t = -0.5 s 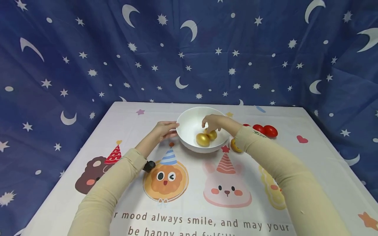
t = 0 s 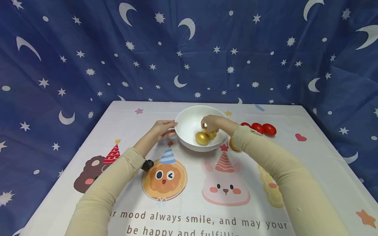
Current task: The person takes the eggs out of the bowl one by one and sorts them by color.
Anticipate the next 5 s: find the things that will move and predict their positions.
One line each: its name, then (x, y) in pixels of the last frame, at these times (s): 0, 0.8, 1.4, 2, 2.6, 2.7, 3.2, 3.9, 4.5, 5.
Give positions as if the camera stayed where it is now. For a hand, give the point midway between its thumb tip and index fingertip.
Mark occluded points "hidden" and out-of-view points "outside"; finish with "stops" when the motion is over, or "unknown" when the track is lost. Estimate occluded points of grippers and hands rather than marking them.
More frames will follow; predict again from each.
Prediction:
golden egg: (211, 133) (211, 130) (210, 129) (210, 130) (215, 132) (216, 133) (225, 139) (239, 150) (254, 145) (264, 141)
right hand: (205, 131) (206, 128) (206, 128) (207, 130) (211, 134) (212, 134) (221, 142) (235, 151) (251, 146) (260, 142)

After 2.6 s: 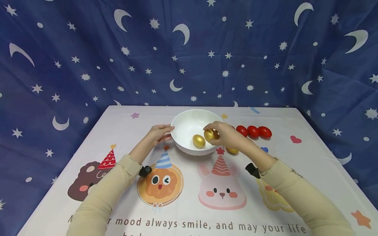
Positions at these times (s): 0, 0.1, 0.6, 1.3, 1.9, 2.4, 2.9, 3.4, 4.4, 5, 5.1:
golden egg: (210, 135) (211, 136) (220, 142) (234, 153) (249, 147) (259, 143) stops
right hand: (207, 137) (208, 137) (217, 145) (230, 154) (246, 148) (255, 144) (256, 143) (255, 144) (254, 143) (253, 141) (252, 140)

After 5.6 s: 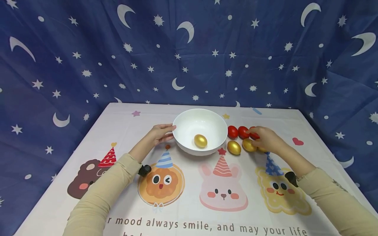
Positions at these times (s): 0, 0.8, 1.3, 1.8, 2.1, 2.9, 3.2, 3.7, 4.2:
right hand: (248, 138) (225, 132) (211, 128) (199, 128) (198, 129) (195, 134) (196, 135) (195, 138) (196, 141)

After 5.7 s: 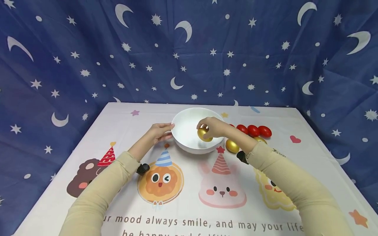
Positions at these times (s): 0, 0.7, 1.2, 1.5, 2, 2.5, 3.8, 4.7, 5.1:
golden egg: (204, 134) (213, 136) (221, 136) (226, 136) (239, 136) (253, 140) (273, 139) (270, 144) (270, 143)
right hand: (200, 134) (209, 135) (218, 136) (222, 136) (236, 137) (249, 140) (268, 139) (266, 143) (265, 144)

